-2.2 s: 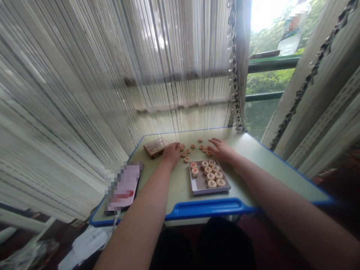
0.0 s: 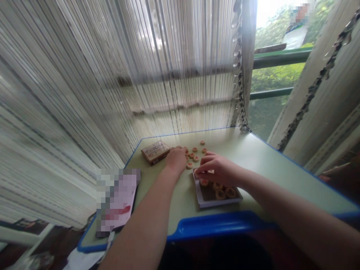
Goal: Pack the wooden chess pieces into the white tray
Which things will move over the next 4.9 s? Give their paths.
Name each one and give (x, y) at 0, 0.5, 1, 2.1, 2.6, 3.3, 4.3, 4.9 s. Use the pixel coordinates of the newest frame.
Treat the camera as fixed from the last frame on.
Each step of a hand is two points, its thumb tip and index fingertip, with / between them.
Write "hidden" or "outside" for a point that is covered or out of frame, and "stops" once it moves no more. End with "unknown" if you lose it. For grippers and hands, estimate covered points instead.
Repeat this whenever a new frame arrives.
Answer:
round wooden chess piece with red character: hidden hidden hidden hidden hidden (206, 155) (198, 168) (198, 178)
left hand: (184, 155)/(189, 152) (186, 156)/(191, 154) (179, 156)/(185, 153) (180, 157)/(184, 155) (183, 154)/(188, 150) (193, 154)/(195, 150) (189, 154)/(191, 151) (189, 154)/(190, 153)
right hand: (199, 175)/(197, 176) (217, 152)/(216, 153) (205, 181)/(203, 181) (204, 183)/(205, 181) (201, 183)/(202, 180) (207, 155)/(206, 157) (203, 176)/(202, 170) (201, 184)/(202, 178)

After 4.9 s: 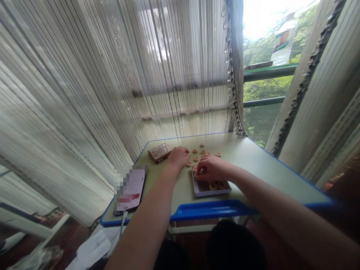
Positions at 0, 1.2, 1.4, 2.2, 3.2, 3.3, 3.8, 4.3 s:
left hand: (188, 154)/(190, 153) (181, 153)/(186, 150) (182, 154)/(187, 149) (189, 155)/(186, 156) (187, 152)/(191, 149) (190, 154)/(194, 152) (188, 153)/(192, 153) (183, 157)/(189, 152)
right hand: (197, 178)/(199, 174) (214, 152)/(212, 151) (213, 152)/(211, 151) (209, 155)/(204, 155) (214, 152)/(207, 151) (214, 153)/(207, 153) (216, 152)/(209, 152) (209, 151)/(204, 149)

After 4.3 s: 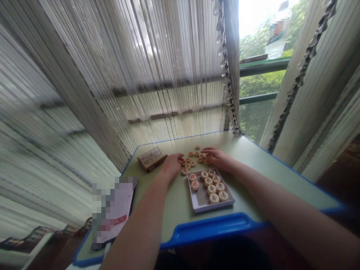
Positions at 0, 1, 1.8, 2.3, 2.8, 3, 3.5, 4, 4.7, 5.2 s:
round wooden chess piece with red character: hidden hidden (187, 159) (187, 157) (195, 159) (199, 159) (197, 190) (197, 193) stops
left hand: (178, 163)/(184, 157) (184, 158)/(191, 159) (187, 159)/(187, 155) (190, 158)/(188, 155) (195, 159)/(192, 149) (179, 159)/(182, 155) (183, 170)/(185, 173) (184, 170)/(186, 173) (186, 168)/(187, 172) (186, 168)/(188, 171)
right hand: (206, 155)/(200, 153) (207, 156)/(203, 158) (207, 158)/(202, 158) (207, 155)/(202, 154) (198, 165)/(197, 162) (200, 167)/(199, 161) (202, 204)/(199, 196) (201, 202)/(200, 196) (203, 202)/(201, 197) (200, 199)/(202, 198)

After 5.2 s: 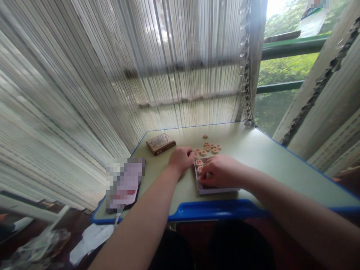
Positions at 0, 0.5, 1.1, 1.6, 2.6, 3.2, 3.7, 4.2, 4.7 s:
left hand: (192, 153)/(193, 157) (192, 153)/(193, 157) (192, 153)/(193, 157) (191, 153)/(192, 157) (186, 154)/(190, 147) (185, 153)/(191, 150) (187, 155)/(194, 152) (184, 152)/(190, 146) (185, 154)/(185, 154)
right hand: (204, 181)/(205, 181) (204, 181)/(203, 182) (205, 180)/(203, 181) (205, 161)/(205, 161) (218, 146)/(219, 143) (214, 149)/(210, 148) (211, 147)/(207, 146) (208, 147)/(205, 147) (218, 147)/(215, 146)

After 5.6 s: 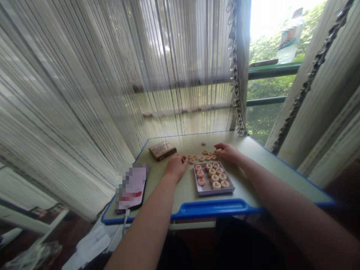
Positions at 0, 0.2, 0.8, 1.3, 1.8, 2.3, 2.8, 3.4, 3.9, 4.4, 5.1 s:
round wooden chess piece with red character: (203, 144) (203, 144) (203, 144) (202, 142) (209, 148) (213, 152) (217, 148) (201, 172) (200, 178) stops
left hand: (187, 160)/(186, 160) (188, 156)/(186, 155) (188, 151)/(189, 154) (186, 150)/(187, 154) (185, 149)/(186, 154) (185, 150)/(186, 154) stops
right hand: (216, 151)/(213, 147) (214, 152)/(212, 149) (211, 150)/(211, 147) (204, 145)/(200, 144) (211, 149)/(208, 149) (216, 155)/(212, 153) (217, 151)/(213, 149) (205, 178)/(201, 175) (203, 183)/(201, 181) (203, 182)/(201, 180) (216, 146)/(212, 147)

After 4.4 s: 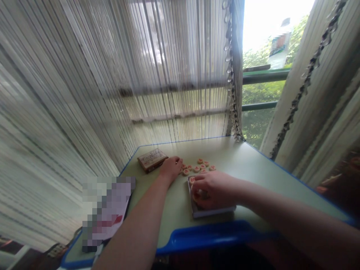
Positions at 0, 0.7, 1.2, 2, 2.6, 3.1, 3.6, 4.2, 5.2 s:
round wooden chess piece with red character: hidden (206, 164) (205, 165) (204, 163) (205, 163) (206, 159) (212, 201) (201, 211) (199, 216)
right hand: (200, 201)/(198, 198) (213, 155)/(210, 155) (204, 165)/(203, 165) (206, 163)/(201, 163) (205, 167)/(203, 164) (205, 162)/(206, 160) (211, 206)/(210, 202) (202, 211)/(201, 211) (200, 217)/(197, 212)

